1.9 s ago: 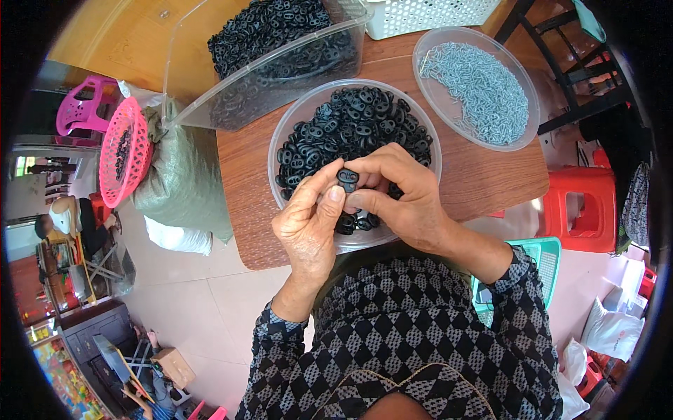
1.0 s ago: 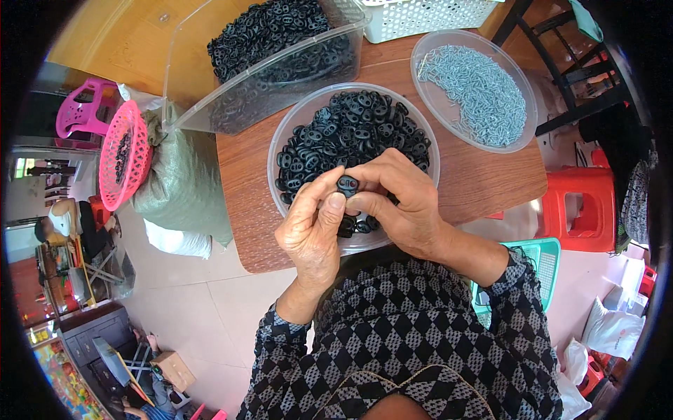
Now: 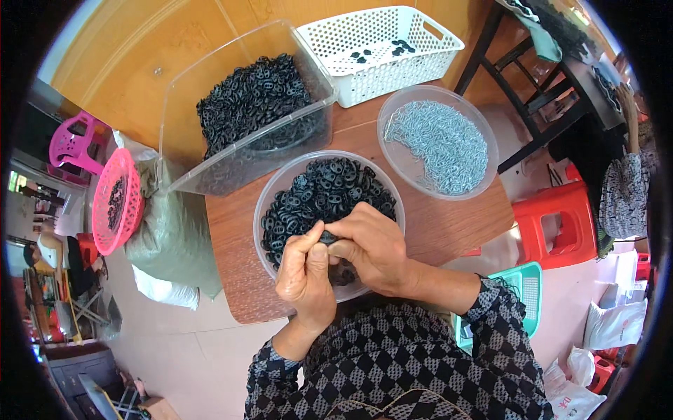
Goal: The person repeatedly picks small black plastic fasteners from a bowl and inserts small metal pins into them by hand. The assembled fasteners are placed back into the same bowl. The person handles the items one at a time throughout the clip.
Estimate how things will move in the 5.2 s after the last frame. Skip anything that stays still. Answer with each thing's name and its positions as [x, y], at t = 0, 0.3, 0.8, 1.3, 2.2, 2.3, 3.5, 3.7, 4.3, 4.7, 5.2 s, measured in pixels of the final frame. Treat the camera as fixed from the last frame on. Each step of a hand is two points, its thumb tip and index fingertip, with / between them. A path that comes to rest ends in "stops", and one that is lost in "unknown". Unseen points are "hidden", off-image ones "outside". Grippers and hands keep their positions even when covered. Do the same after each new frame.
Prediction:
black oval plastic fastener: [328, 237] [347, 181] hidden hidden [439, 105] stops
left hand: [320, 242]/[323, 226] [325, 223]/[328, 203] [353, 308]/[339, 284] [272, 257]/[274, 246] [343, 301]/[334, 276] [342, 300]/[332, 275] [346, 250]/[353, 243] [344, 250]/[351, 241] [343, 259]/[356, 245] [341, 244]/[341, 243] [341, 241]/[338, 231]
right hand: [333, 249]/[336, 232] [352, 194]/[354, 184] [417, 48]/[422, 41] [421, 105]/[423, 99] [386, 214]/[379, 210] [386, 215]/[378, 213] [374, 228]/[369, 225] [372, 229]/[369, 225] [420, 163]/[416, 159] [421, 159]/[419, 155] [425, 151]/[423, 148]

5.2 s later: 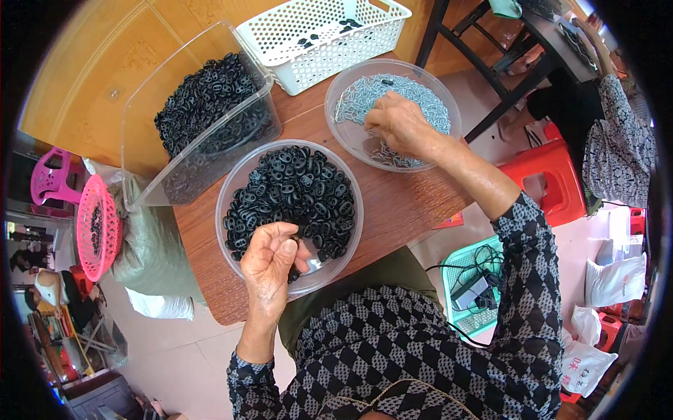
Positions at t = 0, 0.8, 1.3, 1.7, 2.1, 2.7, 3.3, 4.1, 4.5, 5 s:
small black fastener insert: [294, 238] [302, 236] [295, 231] [297, 231] [297, 231] [289, 229] [278, 223] [250, 231] stops
small metal spring pin: hidden hidden hidden [302, 230] [302, 228] [293, 228] [274, 228] [256, 229] stops
left hand: [296, 238]/[294, 228] [304, 237]/[304, 226] [293, 228]/[297, 224] [293, 230]/[296, 223] [293, 232]/[298, 225] [289, 232]/[291, 228] [279, 225]/[279, 220] [250, 237]/[249, 229] [247, 232]/[246, 222] [243, 227]/[246, 219]
right hand: [379, 132]/[376, 130] [370, 129]/[372, 126] [321, 210]/[314, 200] [312, 225]/[301, 211] [312, 228]/[300, 213] [303, 225]/[295, 218] [287, 226]/[298, 222] [343, 404]/[326, 387] outside outside/[300, 416]

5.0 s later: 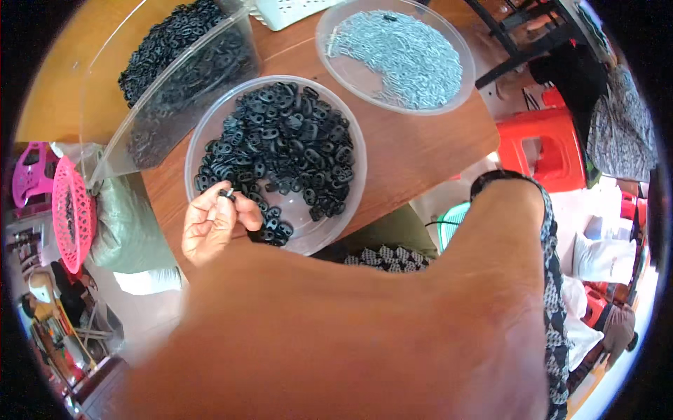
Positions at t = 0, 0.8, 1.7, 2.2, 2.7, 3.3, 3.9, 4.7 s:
small black fastener insert: [226, 194] [236, 195] [259, 194] [253, 196] [256, 195] [258, 195] hidden hidden
small metal spring pin: [231, 191] [242, 191] [265, 189] [257, 191] hidden hidden hidden hidden
left hand: [218, 196]/[221, 185] [231, 197]/[233, 188] [253, 197]/[252, 181] [250, 200]/[249, 185] [253, 199]/[252, 187] [261, 199]/[250, 182] [260, 192]/[250, 167] [265, 204]/[252, 173]
right hand: outside [323, 197]/[313, 194] [281, 178]/[268, 169] [270, 176]/[260, 170] [276, 181]/[262, 173] [273, 181]/[264, 177] [280, 183]/[272, 175] [285, 201]/[276, 176]

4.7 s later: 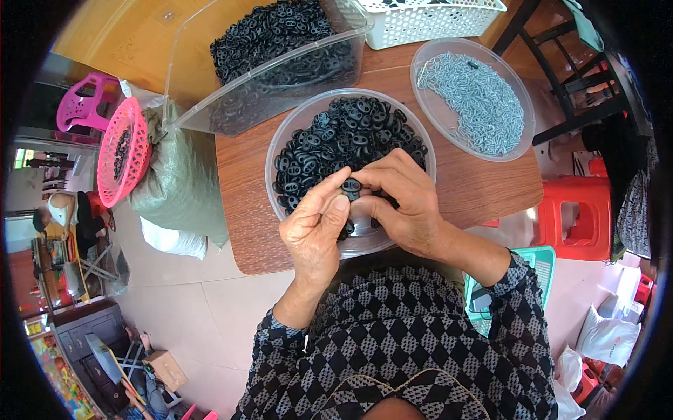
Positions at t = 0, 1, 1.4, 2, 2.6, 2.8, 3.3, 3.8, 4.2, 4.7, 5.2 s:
small black fastener insert: hidden hidden hidden hidden hidden hidden hidden hidden [367, 197] [366, 195] [353, 187]
left hand: [346, 199]/[340, 171] [350, 200]/[348, 176] [353, 207]/[342, 179] [339, 202]/[348, 187] [351, 217]/[356, 207] [352, 203]/[359, 189] [356, 199]/[368, 187] [364, 203]/[365, 198] [362, 197]/[364, 191] [360, 192]/[361, 188] [348, 185]/[350, 181]
right hand: [361, 203]/[362, 179] [359, 206]/[365, 183] [355, 210]/[364, 185] [360, 206]/[367, 192] outside [448, 0]/outside [461, 55]/[460, 49] [448, 129]/[451, 126] [447, 121]/[452, 121] [454, 112]/[458, 111] [457, 110]/[455, 104]

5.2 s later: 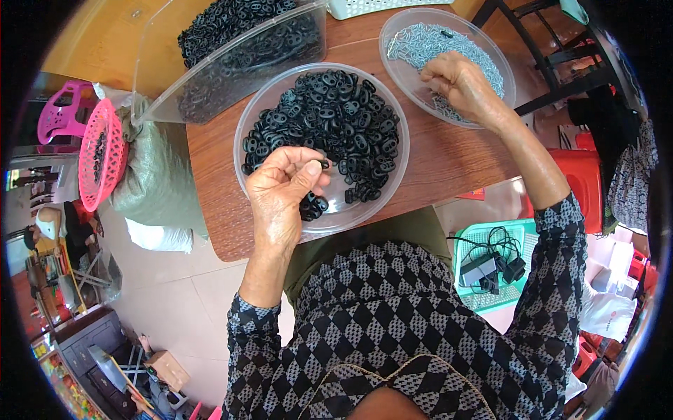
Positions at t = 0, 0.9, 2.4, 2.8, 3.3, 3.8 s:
small black fastener insert: [323, 164] [317, 158] [316, 165] [318, 165] [306, 157] [307, 154]
left hand: [317, 161]/[319, 158] [312, 156]/[319, 149] [310, 160]/[317, 160] [313, 162]/[320, 161] [302, 157]/[311, 155] [301, 156]/[309, 151]
right hand: [433, 81]/[430, 74] [337, 152]/[332, 147] [333, 163]/[329, 151] [332, 165]/[328, 153] [323, 152]/[320, 146] [320, 151]/[325, 152]

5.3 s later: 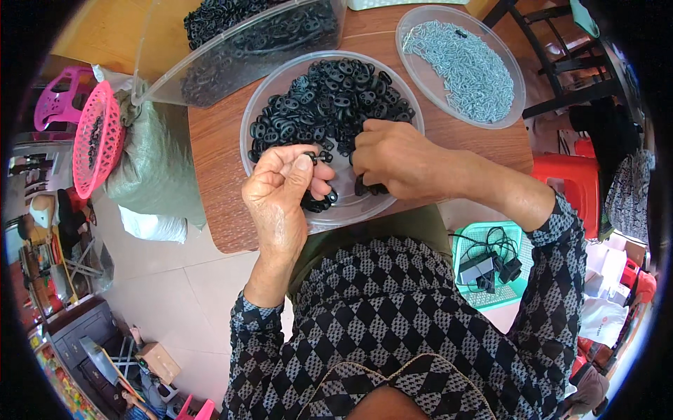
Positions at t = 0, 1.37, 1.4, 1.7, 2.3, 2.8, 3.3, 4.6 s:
small black fastener insert: [310, 157] [308, 147] [308, 147] [303, 147] [312, 149] [327, 155] [327, 158] hidden
small metal spring pin: [319, 157] [316, 148] [316, 148] [311, 145] [318, 148] [326, 153] [333, 158] hidden
black oval fastener housing: hidden [328, 135] [328, 135] [325, 142] [328, 146] [336, 144] [337, 142] [340, 154]
left hand: [306, 154]/[313, 150] [302, 147]/[304, 132] [302, 147]/[303, 132] [296, 145]/[298, 130] [304, 147]/[309, 137] [315, 150]/[322, 144] [320, 153]/[325, 149] [330, 163]/[333, 162]
right hand: [371, 180]/[373, 175] [337, 137]/[331, 129] [337, 139]/[331, 129] [336, 147]/[328, 132] [337, 153]/[332, 142] [342, 147]/[335, 140] [347, 149]/[338, 132] [352, 156]/[344, 148]

